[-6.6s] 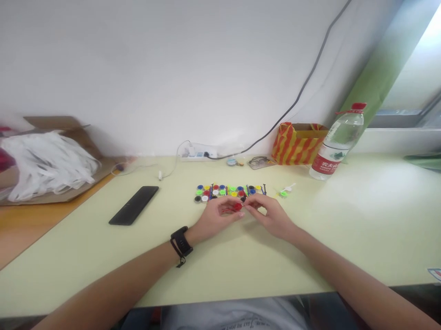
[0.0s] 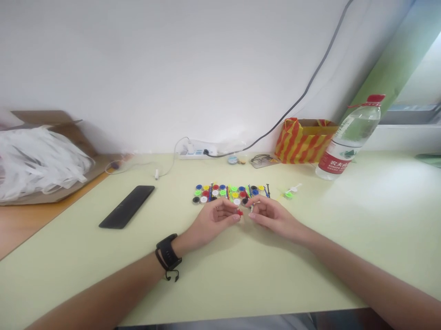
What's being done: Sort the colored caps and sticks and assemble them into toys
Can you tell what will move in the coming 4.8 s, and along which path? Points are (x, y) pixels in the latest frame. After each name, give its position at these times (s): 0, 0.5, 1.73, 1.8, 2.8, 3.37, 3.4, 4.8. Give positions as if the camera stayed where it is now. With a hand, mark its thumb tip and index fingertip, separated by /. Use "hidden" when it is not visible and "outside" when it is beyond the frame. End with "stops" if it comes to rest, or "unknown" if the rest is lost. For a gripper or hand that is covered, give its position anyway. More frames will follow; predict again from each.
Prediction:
red cap: (239, 213) (235, 206) (241, 218) (241, 218) (238, 213) (241, 220) stops
red stick: (241, 215) (238, 208) (242, 219) (242, 223) (239, 215) (244, 226) stops
left hand: (241, 219)/(238, 212) (236, 209)/(236, 205) (242, 221)/(244, 216) (242, 222)/(245, 216) (241, 216)/(241, 212) (244, 223)/(246, 218) stops
right hand: (250, 216)/(248, 211) (249, 223)/(242, 210) (246, 224)/(250, 232) (246, 224)/(250, 233) (252, 212)/(267, 223) (246, 224)/(246, 223) (247, 224)/(245, 218) (245, 229)/(249, 231)

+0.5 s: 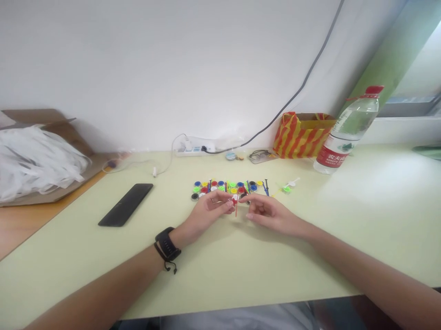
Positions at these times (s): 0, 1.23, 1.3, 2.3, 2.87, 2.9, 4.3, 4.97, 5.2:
red cap: (234, 202) (240, 213) (240, 214) (237, 209) (240, 215) (240, 215) (242, 217) (263, 184) (285, 169)
red stick: (237, 204) (241, 214) (241, 218) (238, 210) (242, 221) (243, 221) (245, 221) (265, 187) (287, 169)
left hand: (235, 204)/(235, 200) (240, 216)/(242, 211) (241, 217)/(243, 211) (240, 211)/(240, 208) (243, 218)/(244, 213) (242, 217)/(244, 212) (244, 219)/(245, 215) (241, 212)/(242, 206) (241, 215)/(242, 211)
right hand: (247, 218)/(240, 206) (244, 219)/(249, 226) (244, 219)/(248, 227) (250, 207)/(265, 217) (244, 219)/(245, 218) (245, 219)/(243, 213) (244, 223)/(248, 226) (264, 190)/(267, 194) (285, 172)/(289, 176)

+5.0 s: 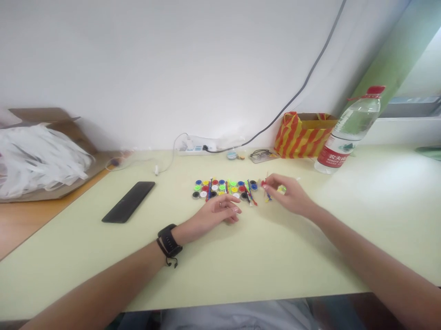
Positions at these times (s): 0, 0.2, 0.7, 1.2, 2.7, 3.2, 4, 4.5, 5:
red cap: (263, 183) (285, 168) (287, 179) hidden hidden hidden hidden hidden (286, 179)
red stick: (265, 185) (287, 168) (286, 177) stops
yellow cap: (260, 182) (260, 182) (260, 182) (260, 182) (260, 182) (260, 182) (260, 182) (262, 184) (267, 213)
yellow stick: (270, 193) (270, 193) (270, 193) (270, 193) (272, 182) (280, 180) (278, 182) (276, 184) (272, 205)
left hand: (240, 210)/(242, 204) (241, 213)/(242, 209) (242, 214)/(242, 213) (241, 214)/(243, 215) (242, 215)/(243, 216) (241, 215)/(243, 216) (241, 215)/(243, 216) (241, 216)/(243, 216) (245, 226)/(245, 218)
right hand: (264, 188)/(267, 193) (285, 171)/(289, 175) (290, 178)/(290, 180) (276, 196)/(274, 197) (269, 182)/(273, 179) (278, 185)/(278, 185) (277, 184)/(271, 182) (277, 187)/(270, 186) (276, 201)/(271, 207)

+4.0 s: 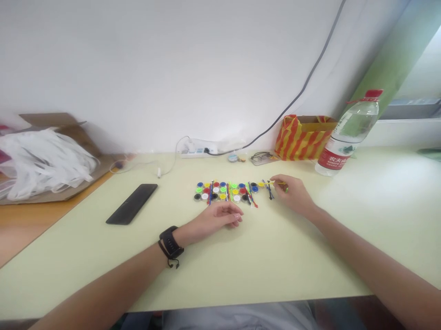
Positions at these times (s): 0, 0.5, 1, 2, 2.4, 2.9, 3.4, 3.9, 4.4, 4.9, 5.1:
yellow cap: (261, 184) (262, 186) (267, 215) (234, 224) (237, 220) (240, 215) (238, 210) (239, 214) (240, 216) (239, 221) (244, 217)
yellow stick: (278, 184) (276, 186) (272, 207) (256, 225) (245, 214) (241, 214) (242, 212) (242, 213) (242, 214) (245, 220) (240, 225)
left hand: (242, 217)/(243, 218) (242, 217)/(243, 218) (245, 228)/(246, 220) (246, 235)/(252, 225) (247, 228)/(242, 222) (248, 224)/(251, 215) (244, 217)/(248, 207) (242, 220)/(251, 210) (239, 221)/(248, 214) (244, 229)/(248, 223) (244, 223)/(248, 217)
right hand: (277, 186)/(271, 184) (277, 189)/(271, 188) (277, 203)/(272, 209) (260, 225)/(255, 223) (251, 216)/(250, 214) (248, 212)/(245, 215) (247, 214)/(244, 215) (248, 217)/(246, 219) (249, 214)/(249, 215) (250, 217)/(250, 215) (251, 210)/(251, 209)

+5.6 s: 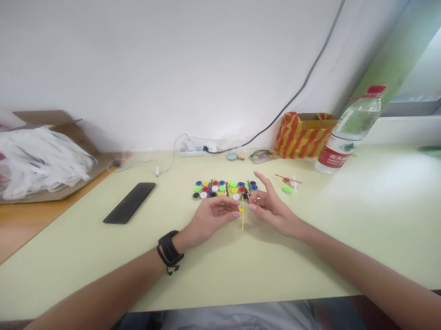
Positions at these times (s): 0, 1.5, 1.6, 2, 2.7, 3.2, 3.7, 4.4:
yellow cap: (240, 210) (241, 209) (241, 209) (241, 209) (238, 206) (239, 207) (234, 201) (234, 199)
yellow stick: (243, 214) (242, 210) (242, 211) (243, 213) (241, 211) (242, 211) (236, 206) (233, 199)
left hand: (240, 216)/(239, 206) (241, 216)/(239, 207) (240, 215)/(239, 207) (240, 216)/(239, 207) (238, 211)/(236, 204) (239, 212)/(237, 204) (232, 202)/(230, 204) (231, 202)/(232, 204)
right hand: (253, 206)/(248, 183) (250, 212)/(247, 212) (249, 214)/(244, 211) (249, 213)/(244, 201) (253, 202)/(269, 220) (250, 204)/(263, 220) (249, 208)/(258, 220) (248, 210)/(259, 221)

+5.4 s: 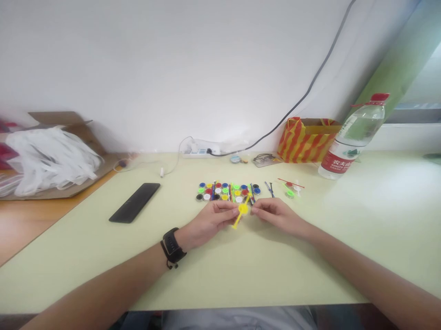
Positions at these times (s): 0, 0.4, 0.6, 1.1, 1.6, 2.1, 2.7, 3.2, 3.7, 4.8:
yellow cap: (243, 209) (249, 225) (254, 257) (258, 262) (275, 187) hidden hidden hidden hidden hidden
yellow stick: (242, 211) (251, 225) (259, 260) (255, 262) (278, 189) hidden hidden hidden hidden hidden
blue stick: (269, 189) (269, 189) (269, 189) (269, 189) (269, 189) (269, 189) (269, 189) (269, 195) (274, 200) (270, 190)
black stick: (272, 190) (272, 190) (272, 190) (272, 190) (272, 190) (272, 190) (272, 190) (275, 197) hidden (273, 201)
left hand: (240, 211)/(242, 214) (247, 222)/(247, 222) (249, 224)/(248, 226) (245, 218)/(242, 218) (245, 218)/(242, 219) (245, 219)/(243, 220) (246, 219)/(243, 220) stops
right hand: (252, 211)/(255, 220) (251, 218)/(248, 217) (249, 223)/(246, 223) (264, 289)/(249, 268) (275, 192)/(265, 185) (286, 195)/(277, 194) (280, 198)/(279, 193) (273, 203)/(267, 199) (282, 198)/(274, 202) (277, 193)/(267, 193)

